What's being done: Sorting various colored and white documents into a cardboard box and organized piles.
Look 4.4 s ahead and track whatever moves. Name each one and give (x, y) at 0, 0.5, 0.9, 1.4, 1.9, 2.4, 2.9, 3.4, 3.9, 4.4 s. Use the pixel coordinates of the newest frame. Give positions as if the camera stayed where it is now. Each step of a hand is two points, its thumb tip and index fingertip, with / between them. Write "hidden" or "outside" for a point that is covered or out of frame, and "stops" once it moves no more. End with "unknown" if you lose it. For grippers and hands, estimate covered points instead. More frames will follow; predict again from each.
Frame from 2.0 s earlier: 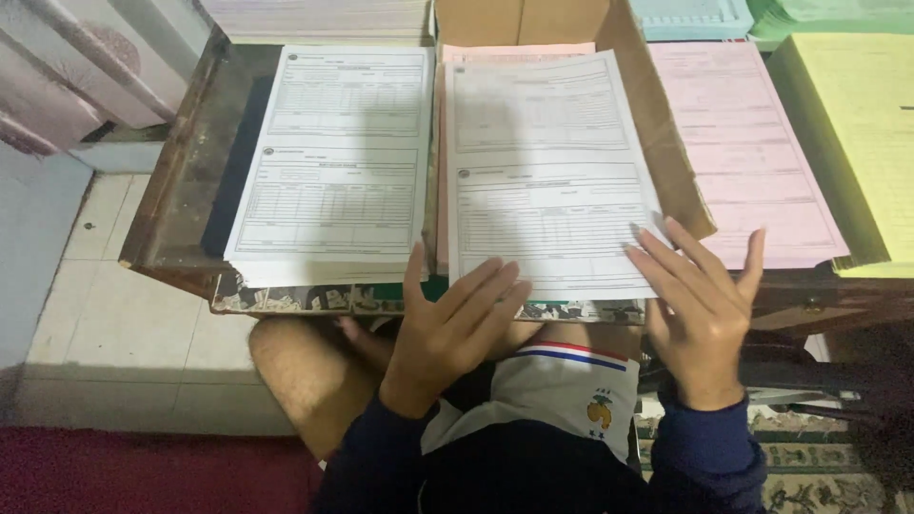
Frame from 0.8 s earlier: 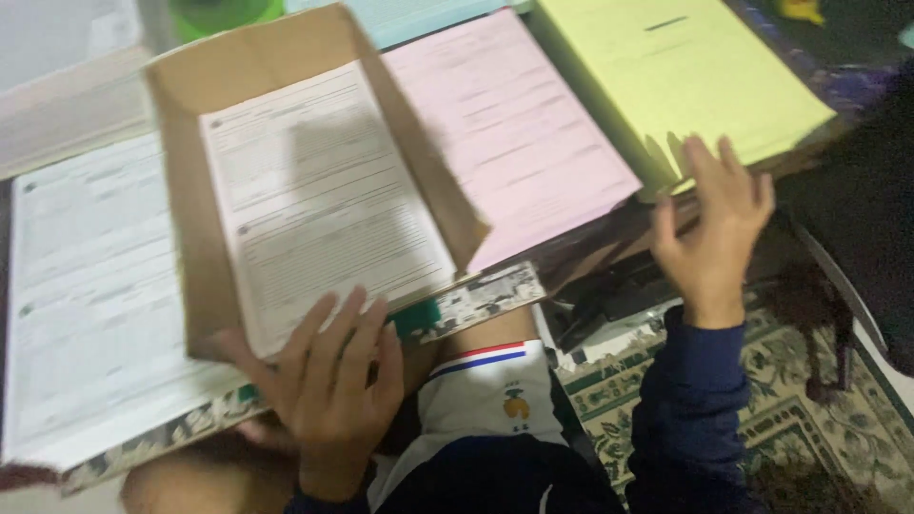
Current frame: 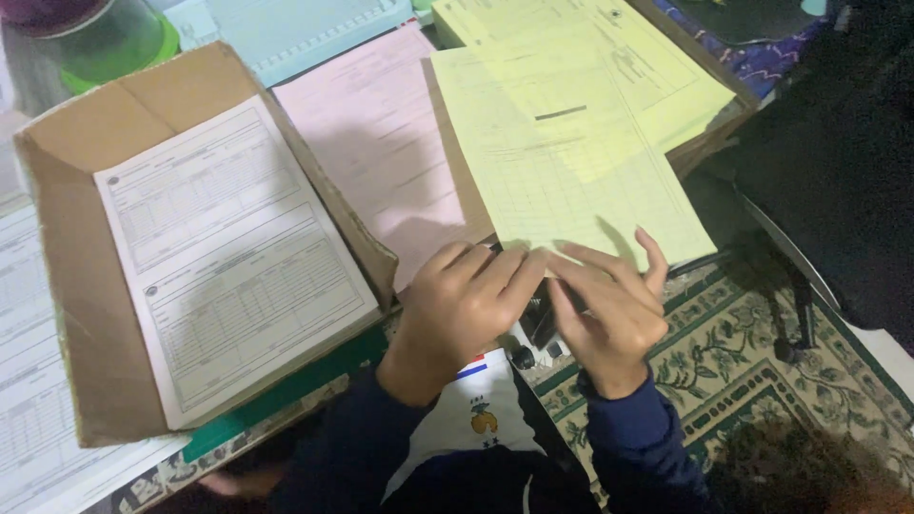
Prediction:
yellow form with black bar: (564, 157) (400, 212) (287, 250) (207, 282) (220, 281) (209, 262) (226, 257) stops
pink sheet with faint print: (378, 150) (378, 150) (378, 150) (378, 150) (378, 150) (378, 150) (378, 150) (446, 197) (407, 228) (232, 279)
left hand: (524, 252)/(546, 251) (396, 339)/(393, 324) (216, 446)/(215, 434) (133, 483)/(128, 458) (219, 422)/(207, 394) (222, 396)/(199, 368) (286, 399)/(277, 387) (432, 337)/(439, 316) (449, 328)/(473, 332) (165, 440)/(171, 463)
right hand: (554, 263)/(550, 261) (517, 273)/(511, 273) (436, 281)/(422, 290) (365, 325)/(317, 336) (326, 346)/(298, 339) (312, 342)/(308, 337) (447, 279)/(416, 246) (494, 280)/(488, 284) (472, 322)/(478, 320) (451, 299)/(437, 319)

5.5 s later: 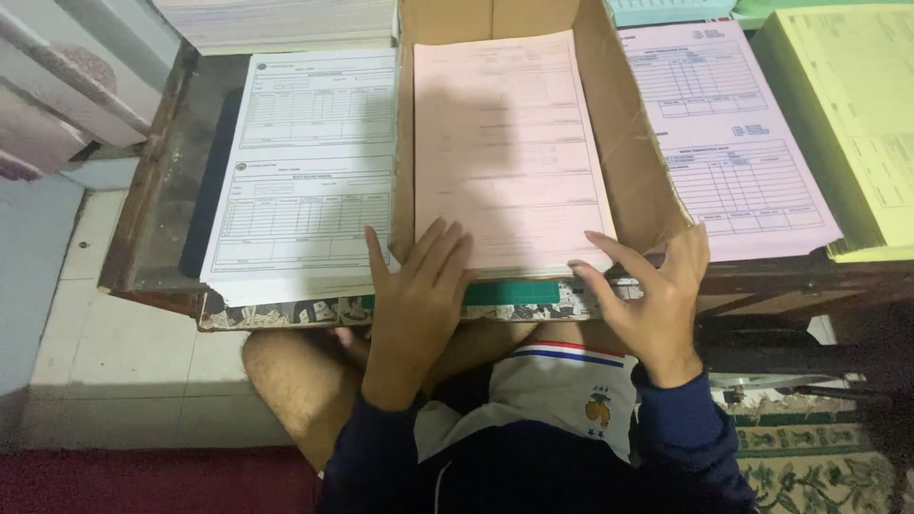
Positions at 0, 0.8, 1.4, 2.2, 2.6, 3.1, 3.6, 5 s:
pink sheet with faint print: (507, 154) (485, 148) stops
white printed form with two tables: (307, 164) (307, 164) (307, 173) (324, 213) (331, 221) (315, 194) (300, 190) (440, 211)
left hand: (477, 268)/(471, 236) (450, 271)/(384, 215) (268, 303)/(258, 265) (320, 366)/(327, 354) (301, 361)/(308, 340) (270, 336)/(267, 317) (268, 335)/(271, 312) (437, 397)/(433, 385)
right hand: (581, 266)/(591, 241) (563, 267)/(620, 226) (447, 270)/(463, 215) (364, 276)/(340, 279) (396, 284)/(371, 273) (387, 289)/(354, 276) (344, 281)/(322, 268) (559, 304)/(537, 318)

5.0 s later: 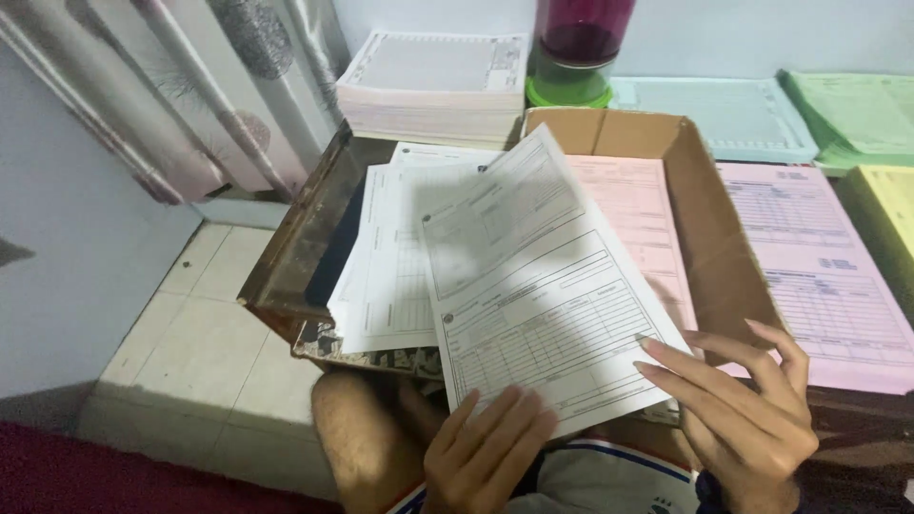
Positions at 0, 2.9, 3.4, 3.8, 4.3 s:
white printed form with two tables: (543, 286) (510, 243) stops
yellow form with round logo: (893, 228) (893, 228) outside outside outside
left hand: (544, 436)/(547, 421) outside outside outside outside
right hand: (668, 373)/(651, 379) outside outside outside outside

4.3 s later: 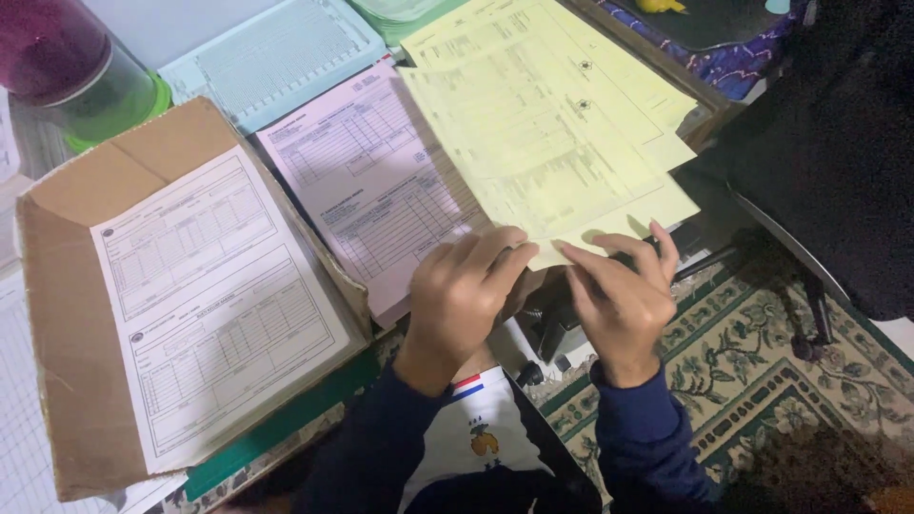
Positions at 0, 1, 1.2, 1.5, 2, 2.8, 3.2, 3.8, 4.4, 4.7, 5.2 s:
yellow form with round logo: (543, 150) (217, 318) (181, 349) (182, 357) (195, 324) stops
pink form with two tables: (371, 183) (371, 183) (371, 183) (371, 183) (371, 183) (371, 183) (371, 183) (369, 211) (359, 213) (352, 225) (255, 352)
left hand: (520, 242)/(537, 243) outside outside outside outside/(99, 513) outside/(47, 512) (250, 479)/(182, 490) (390, 376)/(387, 335) (399, 332)/(410, 309) (421, 306)/(424, 319) (254, 491)/outside
right hand: (569, 254)/(566, 247) (416, 381)/(402, 386) (364, 404)/(345, 422) (312, 441)/(274, 447) (292, 434)/(282, 392) (276, 433)/(259, 371) (425, 361)/(387, 293) (439, 332)/(420, 306) (464, 309)/(441, 296) (463, 308)/(454, 302) (453, 348)/(432, 357)

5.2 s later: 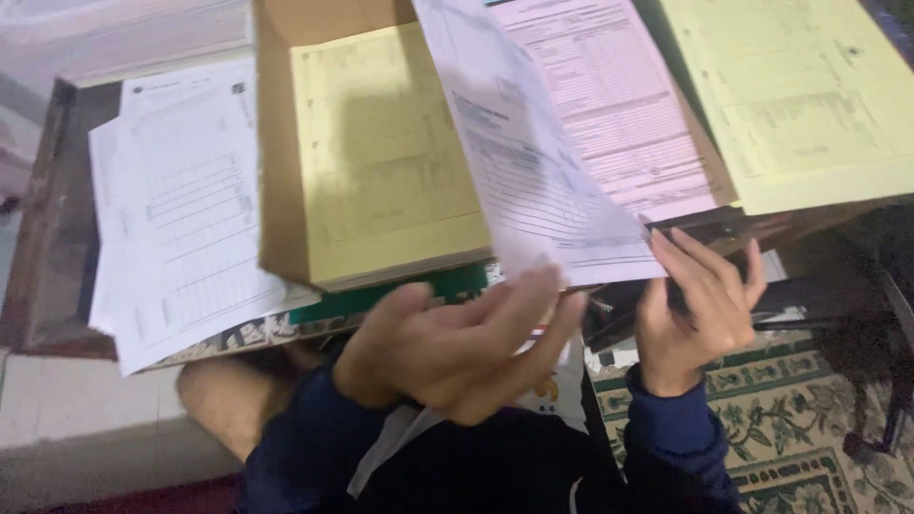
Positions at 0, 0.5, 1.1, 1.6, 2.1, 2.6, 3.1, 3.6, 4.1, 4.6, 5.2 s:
pink form with two tables: (536, 164) (351, 157) (332, 168) (239, 175) (239, 175) (239, 175) (239, 175) (239, 175) hidden hidden hidden
white form with landscape table: (193, 221) (193, 221) (193, 221) (193, 221) (185, 236) (299, 182) (425, 177) (401, 159) (400, 147) stops
yellow form with round logo: (793, 97) (793, 97) (793, 97) (793, 97) (793, 97) (793, 97) (793, 97) (793, 97) (793, 97) (793, 97) (724, 145)
left hand: (526, 268)/(578, 310) (336, 308)/(337, 295) (358, 284)/(355, 268) (273, 333)/(230, 309) (126, 370)/(117, 354) (224, 363)/(215, 327) (408, 332)/(372, 282) (372, 299)/(357, 259) (393, 288)/(386, 249) (640, 320)/(668, 294) (676, 221)/(720, 220)
right hand: (660, 251)/(653, 245) (506, 250)/(483, 253) (457, 258)/(447, 245) (404, 268)/(389, 266) (259, 297)/(210, 295) (306, 257)/(281, 263) (536, 269)/(509, 263) (466, 274)/(457, 267) (592, 234)/(581, 230) (781, 215)/(786, 219) (721, 241)/(718, 243)

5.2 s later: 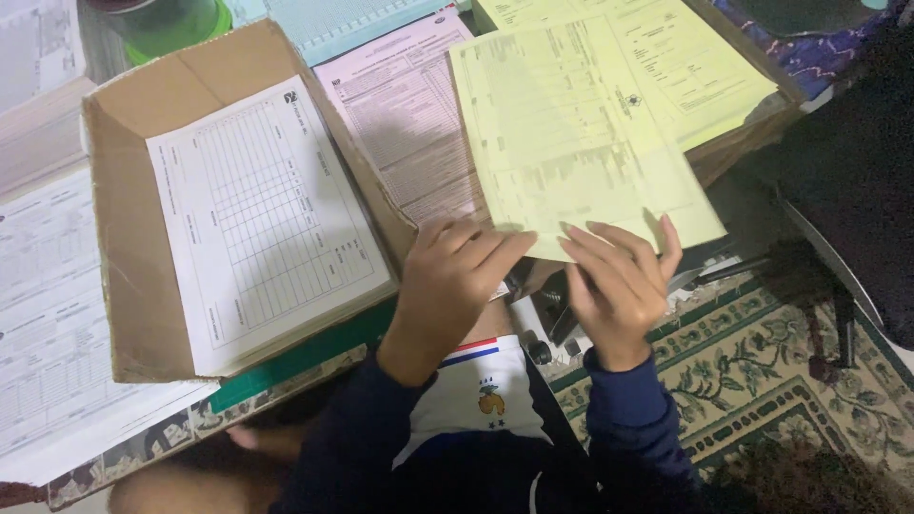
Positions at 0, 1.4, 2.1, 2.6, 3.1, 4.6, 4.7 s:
yellow form with round logo: (571, 140) (298, 264) (271, 227) stops
pink checklist form: (407, 128) (407, 128) (407, 128) (407, 128) (448, 152) (278, 251) (253, 259)
left hand: (512, 241)/(541, 233) (210, 488)/(220, 426) (249, 385)/(214, 356) (235, 380)/(109, 372) (388, 369)/(344, 342) (187, 418)/(198, 412) (174, 432)/(185, 415)
right hand: (570, 241)/(566, 244) (373, 346)/(338, 336) (307, 346)/(289, 323) (310, 344)/(331, 252) (503, 274)/(465, 242) (407, 316)/(386, 326) (385, 317)/(354, 334)

